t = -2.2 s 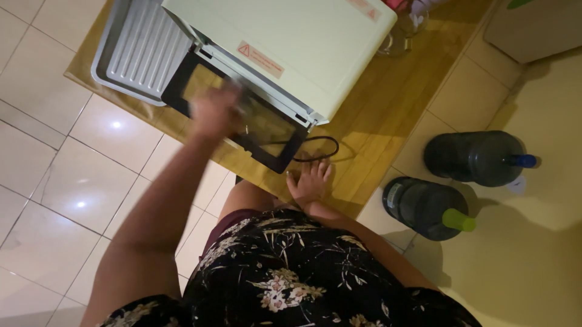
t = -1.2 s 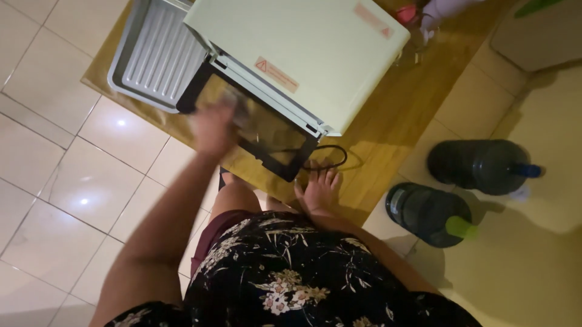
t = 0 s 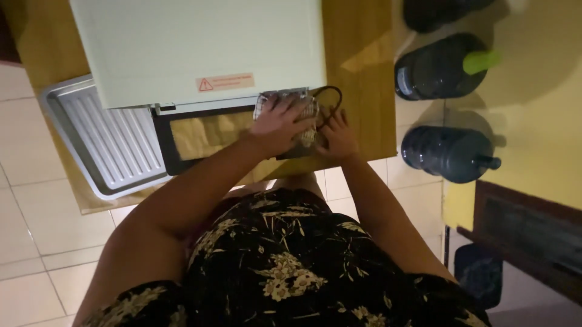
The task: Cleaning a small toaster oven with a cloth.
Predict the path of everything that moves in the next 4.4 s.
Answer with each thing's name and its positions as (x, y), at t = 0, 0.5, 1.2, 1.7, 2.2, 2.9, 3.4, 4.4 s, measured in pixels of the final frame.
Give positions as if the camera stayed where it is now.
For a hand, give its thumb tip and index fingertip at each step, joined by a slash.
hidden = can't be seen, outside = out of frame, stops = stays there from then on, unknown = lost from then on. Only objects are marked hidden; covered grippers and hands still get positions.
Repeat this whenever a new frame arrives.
checkered cleaning cloth: (287, 113) (290, 115) (289, 142) (273, 142) (245, 135) (225, 146) (226, 163) (223, 90)
toaster oven glass door with handle: (233, 134) (233, 134) (233, 134) (233, 134) (233, 134) (233, 134) (233, 134) (215, 92)
left hand: (300, 141)/(317, 120) (303, 146)/(315, 126) (297, 169)/(311, 148) (285, 170)/(297, 145) (254, 160)/(271, 137) (241, 164)/(248, 142) (227, 159)/(214, 156) (225, 83)/(210, 79)
right hand: (316, 144)/(316, 121) (318, 144)/(318, 120) (318, 142)/(318, 117) (320, 144)/(317, 118) (319, 140)/(318, 115) (316, 139)/(322, 120) (314, 133)/(320, 112) (317, 129)/(317, 103)

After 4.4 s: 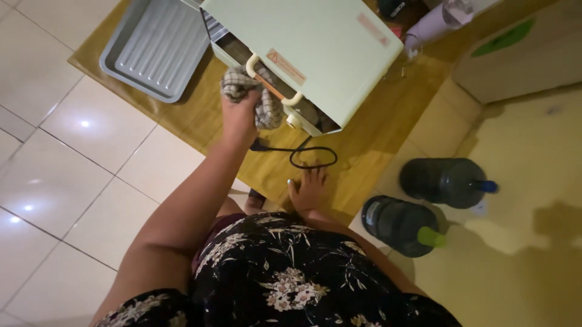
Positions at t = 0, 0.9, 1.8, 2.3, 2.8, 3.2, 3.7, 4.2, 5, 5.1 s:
checkered cleaning cloth: (251, 94) (231, 37) (285, 90) (258, 70) (202, 46) (207, 56) (200, 50) (286, 119) (294, 134) (298, 133)
toaster oven glass door with handle: (269, 87) (239, 70) stops
left hand: (257, 91)/(248, 78) (251, 60)/(230, 24) (298, 119)/(303, 96) (284, 104)/(290, 90) (226, 64)/(203, 39) (225, 61)/(205, 43) (219, 55)/(231, 50) (274, 109)/(281, 108) (291, 134)/(296, 130) (292, 129)/(293, 125)
right hand: (291, 181)/(306, 161) (296, 197)/(309, 167) (295, 196)/(309, 168) (294, 197)/(308, 167) (287, 194)/(299, 166) (279, 198)/(293, 170) (280, 177)/(286, 161) (277, 174)/(285, 158) (276, 180)/(286, 160) (280, 176)/(286, 163)

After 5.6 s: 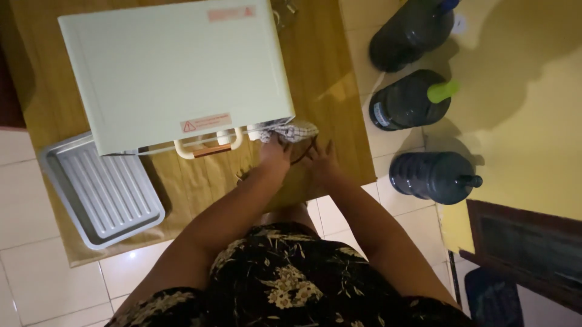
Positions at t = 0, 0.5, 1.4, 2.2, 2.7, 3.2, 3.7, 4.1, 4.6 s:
checkered cleaning cloth: (287, 133) (247, 145) (265, 146) (233, 138) (159, 152) (152, 151) (151, 142) (240, 132) (231, 131)
left hand: (291, 145)/(280, 137) (248, 159)/(254, 142) (262, 143)/(252, 139) (230, 135)/(208, 132) (156, 151)/(157, 152) (164, 150)/(137, 144) (161, 143)/(133, 144) (248, 133)/(223, 127) (241, 130)/(221, 129)
right hand: (306, 171)/(299, 154) (310, 179)/(298, 153) (311, 167)/(299, 149) (311, 185)/(298, 152) (310, 168)/(301, 151) (308, 162)/(301, 150) (321, 165)/(310, 148) (320, 185)/(308, 148) (325, 188)/(312, 148)

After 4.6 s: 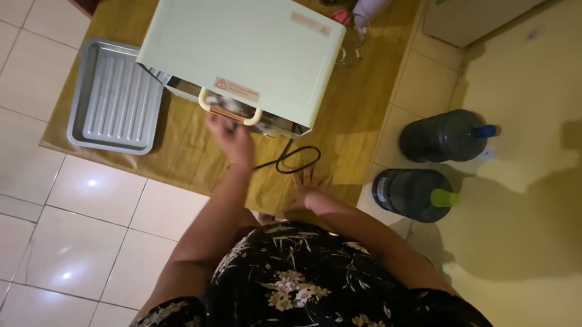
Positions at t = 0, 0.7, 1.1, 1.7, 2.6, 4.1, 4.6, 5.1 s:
checkered cleaning cloth: (233, 112) (186, 100) (290, 135) (290, 71) outside (230, 20) (224, 31) (213, 74)
left hand: (242, 116)/(224, 105) (201, 95)/(181, 93) (290, 147)/(269, 127) (317, 107)/(325, 76) (253, 15)/(257, 6) (226, 33)/(236, 15) (217, 48)/(227, 26) (208, 85)/(211, 66)
right hand: (285, 210)/(293, 169) (285, 213)/(294, 172) (286, 213)/(294, 177) (279, 209)/(288, 166) (311, 176)/(318, 156) (319, 108)/(334, 77) stops

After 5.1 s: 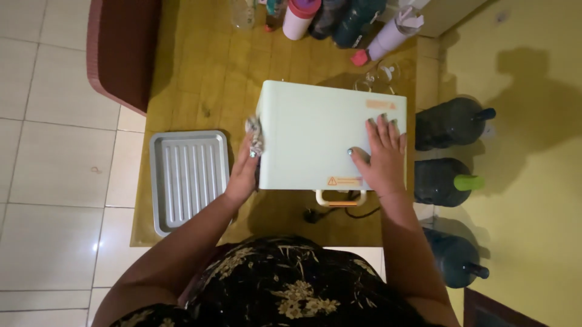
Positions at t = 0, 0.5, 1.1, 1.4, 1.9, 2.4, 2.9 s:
checkered cleaning cloth: (255, 138) (240, 168) (333, 119) (325, 168) (322, 157) (306, 129) (313, 134)
left hand: (252, 150)/(250, 131) (243, 179)/(243, 161) (350, 154)/(360, 133) (330, 212)/(347, 190) (319, 175)/(327, 152) (268, 166)/(270, 155) (264, 163)/(266, 158)
right hand: (354, 152)/(368, 121) (345, 153)/(373, 125) (367, 162)/(382, 142) (356, 193)/(377, 171) (300, 196)/(312, 165) (308, 132)/(303, 114) (309, 145)/(311, 119)

